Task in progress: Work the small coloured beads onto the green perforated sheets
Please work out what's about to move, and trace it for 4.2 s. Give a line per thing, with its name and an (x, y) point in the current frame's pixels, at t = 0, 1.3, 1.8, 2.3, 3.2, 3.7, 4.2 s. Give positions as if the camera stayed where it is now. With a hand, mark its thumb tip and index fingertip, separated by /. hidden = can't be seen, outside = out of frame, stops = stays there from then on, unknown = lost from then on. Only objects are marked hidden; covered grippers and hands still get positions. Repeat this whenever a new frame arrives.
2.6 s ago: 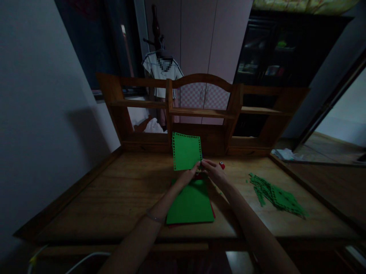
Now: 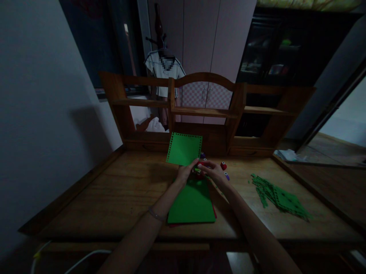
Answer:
green paper sheet with punched border: (185, 150) (185, 149) (185, 148) (186, 149) (193, 149) stops

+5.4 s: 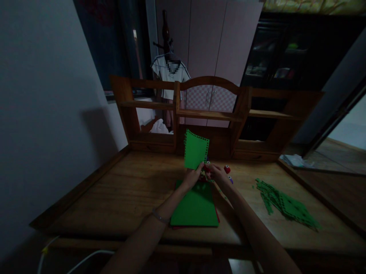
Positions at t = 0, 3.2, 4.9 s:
green paper sheet with punched border: (196, 151) (188, 154) (187, 150)
left hand: (204, 164)/(204, 167) (203, 163)/(203, 163) (201, 161)/(197, 172)

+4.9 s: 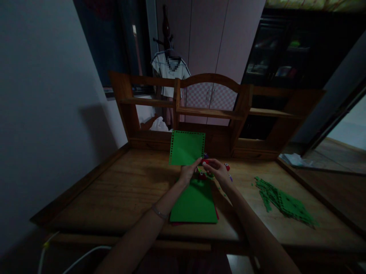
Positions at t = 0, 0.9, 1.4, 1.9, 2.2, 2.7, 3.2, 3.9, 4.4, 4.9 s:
green paper sheet with punched border: (187, 148) (188, 149) (190, 150) (193, 148) (194, 146) (194, 146) (193, 148) (191, 151) (190, 156) (186, 151)
left hand: (200, 159)/(197, 170) (201, 160)/(196, 170) (204, 162)/(200, 172) (203, 162)/(204, 165) (204, 162)/(204, 167) (204, 163)/(204, 171) unknown
right hand: (207, 165)/(206, 162) (208, 165)/(208, 161) (211, 163)/(211, 161) (210, 163)/(209, 161) (210, 162)/(208, 162) (212, 160)/(211, 162) (211, 161)/(209, 164) (212, 159)/(209, 163) (208, 163)/(208, 163) (206, 166)/(205, 162)

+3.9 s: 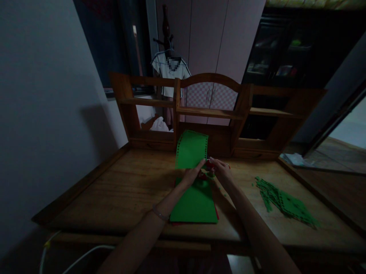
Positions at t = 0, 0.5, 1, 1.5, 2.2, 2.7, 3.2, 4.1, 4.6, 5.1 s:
small red craft punch: (209, 164) (208, 165) (205, 163) (205, 164) (210, 164) (216, 165) (216, 165) (216, 165) (218, 164) (219, 165)
left hand: (204, 161)/(204, 166) (204, 162)/(204, 164) (201, 161)/(198, 161) (201, 160)/(198, 160) (199, 159)/(198, 159) (203, 161)/(199, 157) (204, 161)/(202, 160) (204, 162)/(202, 165) (207, 166)/(205, 164) (209, 168)/(205, 159)
right hand: (212, 159)/(210, 163) (209, 163)/(208, 163) (206, 166)/(205, 162) (205, 167)/(204, 164) (212, 162)/(211, 163) (209, 165)/(208, 165) (209, 165)/(208, 165) (208, 165)/(207, 165) (211, 162)/(210, 163) (210, 163)/(211, 166)

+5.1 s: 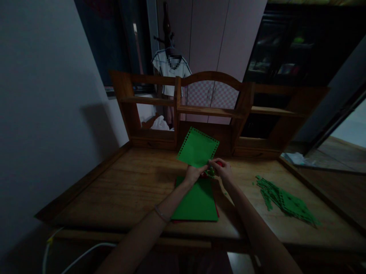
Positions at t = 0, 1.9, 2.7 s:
left hand: (210, 166)/(206, 158) (210, 166)/(208, 165) (206, 160)/(205, 172)
right hand: (211, 162)/(211, 164) (213, 160)/(213, 161) (217, 157)/(213, 160)

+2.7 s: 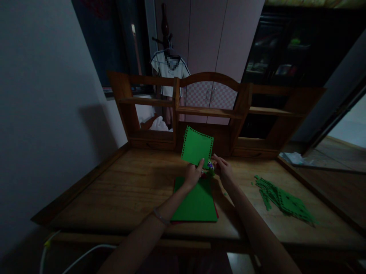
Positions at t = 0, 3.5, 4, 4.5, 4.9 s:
green paper sheet with punched border: (197, 148) (199, 150) (202, 146) (186, 165) (185, 186)
small red craft punch: (223, 163) (221, 162) (224, 162) (216, 166) (212, 168)
left hand: (205, 161)/(204, 172) (207, 160)/(210, 167) (206, 161)/(211, 171) (223, 168)/(225, 177) (199, 168)/(197, 163)
right hand: (216, 157)/(212, 160) (213, 161)/(214, 162) (217, 159)/(220, 164) (209, 166)/(212, 170) (204, 171)/(205, 172)

